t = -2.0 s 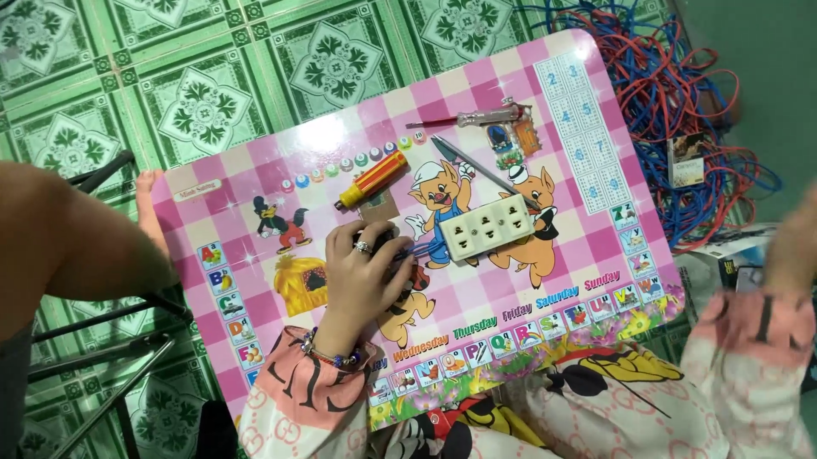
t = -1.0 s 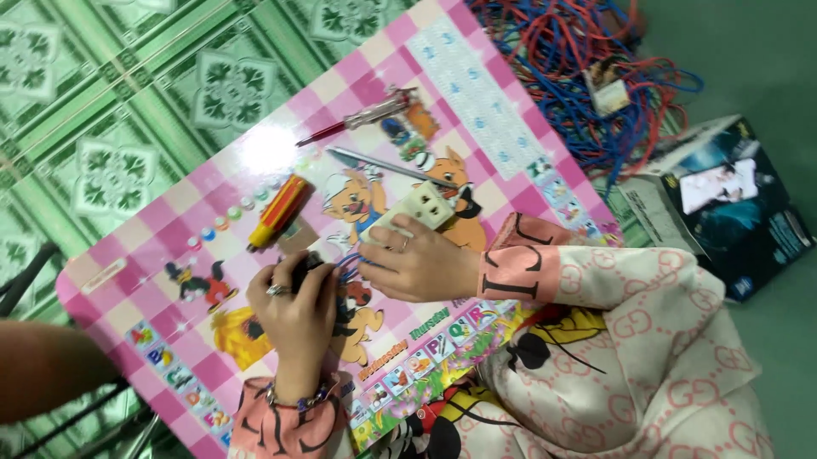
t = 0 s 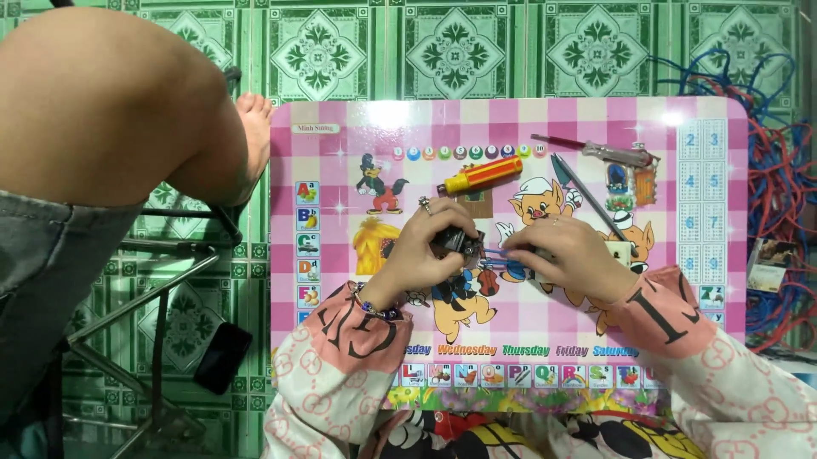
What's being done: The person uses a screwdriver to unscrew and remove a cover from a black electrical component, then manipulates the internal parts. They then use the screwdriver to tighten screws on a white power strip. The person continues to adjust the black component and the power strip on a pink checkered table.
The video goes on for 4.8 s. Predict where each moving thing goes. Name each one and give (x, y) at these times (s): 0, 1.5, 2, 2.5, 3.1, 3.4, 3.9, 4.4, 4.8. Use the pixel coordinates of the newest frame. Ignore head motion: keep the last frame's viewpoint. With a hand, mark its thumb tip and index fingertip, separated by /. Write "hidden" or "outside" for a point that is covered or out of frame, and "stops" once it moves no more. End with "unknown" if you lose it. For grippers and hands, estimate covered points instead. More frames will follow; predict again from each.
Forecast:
black electrical component: (454, 244) (463, 238) (465, 237) (465, 236) (467, 238) (470, 239) (476, 242) stops
left hand: (457, 252)/(476, 235) (468, 249)/(480, 242) (480, 257)/(491, 230) (481, 256)/(488, 233) (481, 257)/(488, 235) (490, 256)/(493, 240) (495, 256)/(495, 244) (495, 260)/(491, 248) (494, 262)/(494, 240)
right hand: (511, 253)/(508, 246) (509, 232)/(505, 234) (507, 237)/(507, 232) (494, 257)/(508, 249) (502, 250)/(509, 248) (508, 245)/(516, 248) (505, 247)/(514, 245) (511, 250)/(516, 240) (515, 249)/(518, 240)

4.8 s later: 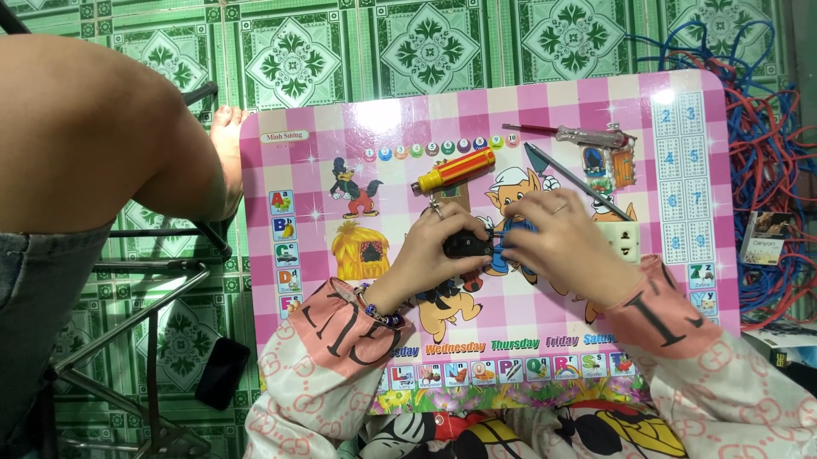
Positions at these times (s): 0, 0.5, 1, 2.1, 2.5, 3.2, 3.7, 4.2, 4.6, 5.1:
slim silver metal tool: (576, 180) (563, 170) (557, 213) (523, 227) (521, 228) (528, 217) (517, 213) (505, 224) (507, 226) (516, 225)
right hand: (507, 245)/(509, 236) (574, 183)/(587, 174) (531, 218)/(541, 212) (494, 228)/(509, 224) (491, 233)/(505, 230) (489, 234)/(500, 226) (489, 227)/(495, 222) (492, 228)/(497, 226) (489, 228)/(494, 227) (489, 226)/(499, 233)

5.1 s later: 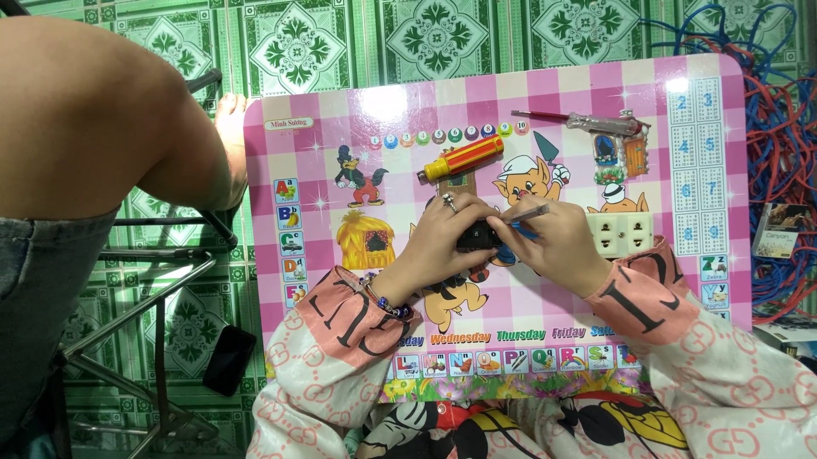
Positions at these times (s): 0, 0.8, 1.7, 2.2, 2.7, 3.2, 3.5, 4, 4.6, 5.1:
slim silver metal tool: (523, 215) (551, 230) (527, 226) (525, 240) (537, 230) (537, 244) (541, 243) (540, 247) (541, 252) (533, 241)
right hand: (495, 217)/(505, 224) (510, 242)/(510, 236) (491, 239)/(502, 239) (490, 245)/(502, 239) (522, 242)/(517, 231) (519, 241)/(511, 235) (522, 246)/(523, 232) (516, 241)/(522, 226) (531, 261)/(526, 249) (511, 239)/(542, 244)

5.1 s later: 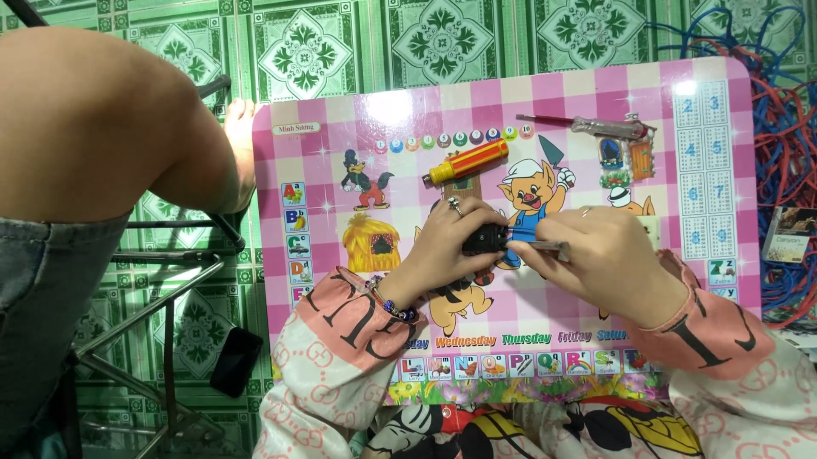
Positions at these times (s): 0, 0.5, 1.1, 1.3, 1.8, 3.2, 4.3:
slim silver metal tool: (539, 245) (543, 241) (542, 241) (544, 243) (557, 226) (587, 206) (536, 215)
right hand: (517, 243)/(548, 248) (517, 249)/(522, 239) (523, 251)/(516, 246) (526, 250)/(521, 247) (536, 231)/(536, 232) (565, 198)/(547, 204) (513, 216)/(511, 209)

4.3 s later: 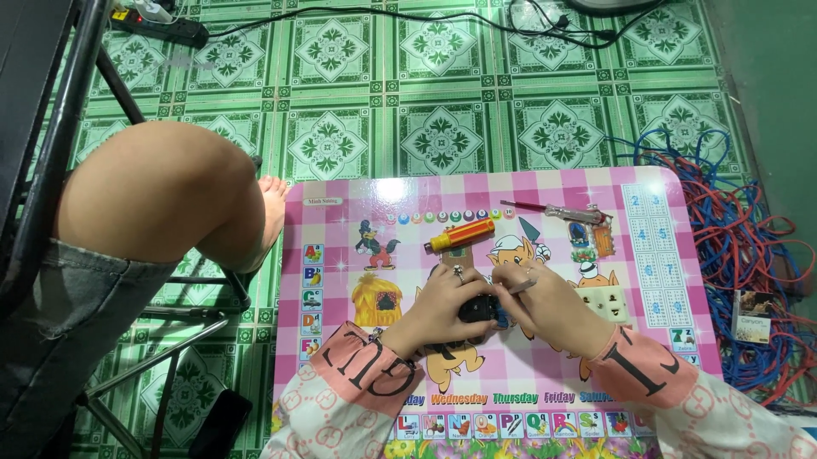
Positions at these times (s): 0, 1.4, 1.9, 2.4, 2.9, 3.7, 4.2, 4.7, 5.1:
slim silver metal tool: (516, 287) hidden (521, 301) hidden hidden (468, 367) (452, 329) (478, 331) (543, 258)
right hand: (496, 287)/(494, 281) (502, 294)/(504, 287) (513, 306)/(501, 295) (516, 303)/(506, 297) (510, 297)/(513, 294) (479, 339)/(465, 318) (445, 343)/(463, 326) (472, 310)/(479, 286) (530, 262)/(525, 256)

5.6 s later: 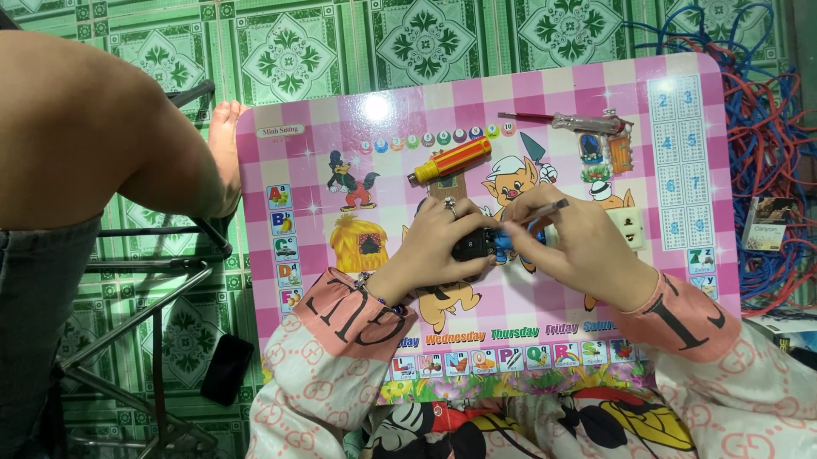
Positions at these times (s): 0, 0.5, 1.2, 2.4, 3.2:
slim silver metal tool: (534, 215) (534, 225) (555, 243) (510, 221) (502, 226)
left hand: (492, 260)/(496, 225) (494, 259)/(498, 226) (494, 259)/(496, 225) (498, 231)/(494, 225) (498, 231)/(487, 224)
right hand: (509, 224)/(520, 213) (508, 225)/(518, 220) (508, 221)/(550, 242) (492, 225)/(502, 226) (497, 227)/(501, 226)

